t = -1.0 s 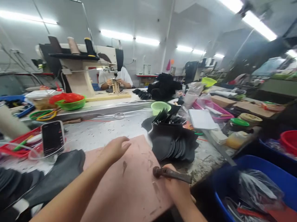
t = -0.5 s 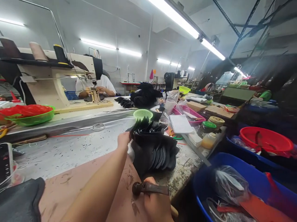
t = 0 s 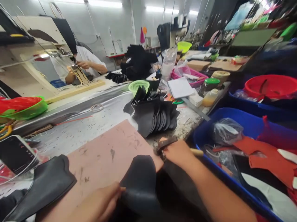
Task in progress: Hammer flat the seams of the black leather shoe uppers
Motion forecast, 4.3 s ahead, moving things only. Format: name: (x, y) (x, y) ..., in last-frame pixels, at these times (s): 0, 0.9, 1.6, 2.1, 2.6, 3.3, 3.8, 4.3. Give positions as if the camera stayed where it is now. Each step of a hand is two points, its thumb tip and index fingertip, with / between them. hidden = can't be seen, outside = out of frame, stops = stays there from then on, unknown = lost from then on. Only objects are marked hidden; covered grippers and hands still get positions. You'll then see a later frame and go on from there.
wooden-handled hammer: (167, 143) (137, 155) (135, 153) (137, 153) (134, 167) (130, 181) (125, 194) (124, 201)
black leather shoe upper: (140, 185) (146, 193) (147, 196) (144, 199) (144, 206) (139, 216) outside outside
left hand: (111, 193)/(118, 187) (132, 173)/(133, 168) (130, 175)/(136, 171) (131, 178)/(133, 177) (127, 189)/(131, 190) (118, 208)/(125, 205) outside/(120, 217) outside
right hand: (165, 148)/(161, 148) (140, 153)/(141, 156) (136, 157)/(136, 160) (141, 159)/(141, 162) (136, 167)/(135, 169) (129, 185)/(129, 189) (125, 197)/(126, 200) (124, 203)/(122, 205)

